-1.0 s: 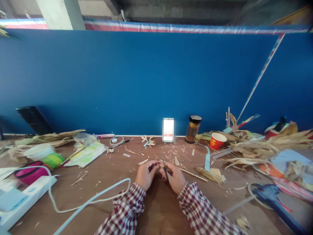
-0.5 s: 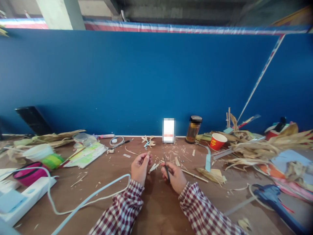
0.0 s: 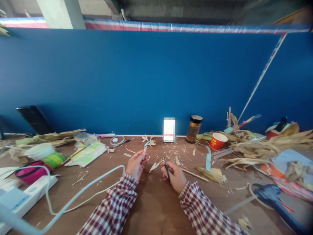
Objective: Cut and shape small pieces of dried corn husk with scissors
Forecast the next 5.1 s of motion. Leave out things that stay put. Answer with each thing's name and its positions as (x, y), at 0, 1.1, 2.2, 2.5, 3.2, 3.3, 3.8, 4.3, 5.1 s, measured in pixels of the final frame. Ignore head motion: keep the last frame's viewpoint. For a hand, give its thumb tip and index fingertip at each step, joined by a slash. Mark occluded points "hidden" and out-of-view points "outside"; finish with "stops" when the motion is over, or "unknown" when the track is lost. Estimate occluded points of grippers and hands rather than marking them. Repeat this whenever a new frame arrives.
small pale corn husk piece: (145, 149) (157, 157) stops
left hand: (147, 153)/(146, 151) (158, 159)/(157, 161) (159, 160)/(158, 161) (159, 159)/(158, 161) (158, 159)/(155, 163) (158, 159)/(156, 163) (157, 160)/(156, 158) (158, 159)/(157, 160) (158, 160)/(157, 161)
right hand: (162, 168)/(161, 166) (159, 173)/(157, 171) stops

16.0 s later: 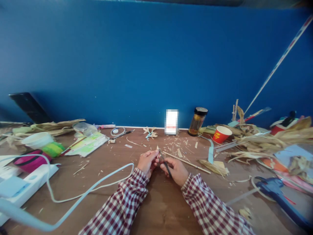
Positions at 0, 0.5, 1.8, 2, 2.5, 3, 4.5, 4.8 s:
dark-handled scissors: (166, 164) (168, 163) (175, 155) (174, 157) (172, 158) (172, 158) (177, 155) (174, 156)
small pale corn husk piece: (157, 149) (156, 148) hidden hidden (146, 151) stops
small pale corn husk piece: hidden hidden (155, 159) (155, 159) (155, 159) (156, 158) (164, 156) (162, 154)
narrow corn husk strip: hidden hidden (159, 157) (159, 157) (159, 157) (159, 157) (168, 160) (168, 159)
left hand: (160, 151)/(159, 154) (158, 149)/(157, 150) (146, 151)/(148, 151) (141, 149)/(141, 148) (142, 153)/(145, 151) (155, 160)/(155, 158) (165, 160)/(164, 157) (162, 157)/(161, 158)
right hand: (161, 165)/(158, 163) (163, 163)/(161, 161) (171, 153)/(169, 153) (169, 157)/(167, 152) (167, 158)/(167, 153) (168, 157)/(167, 153) (171, 155)/(173, 149) (171, 156)/(170, 150)

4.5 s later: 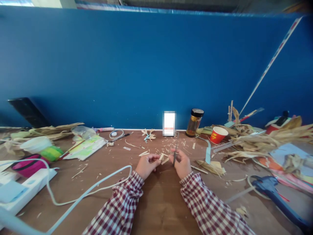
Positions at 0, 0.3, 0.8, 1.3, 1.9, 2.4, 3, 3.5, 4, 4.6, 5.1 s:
dark-handled scissors: (175, 157) (171, 158) (171, 158) (170, 158) (163, 167) stops
small pale corn husk piece: (161, 157) (159, 156) (160, 156) (156, 152) stops
left hand: (162, 161)/(161, 159) (160, 158)/(159, 159) (160, 158)/(159, 158) (157, 154)/(155, 155) stops
right hand: (168, 156)/(171, 150) (168, 158)/(168, 152) (166, 159)/(166, 153) (166, 159)/(166, 152) (159, 168)/(157, 166) stops

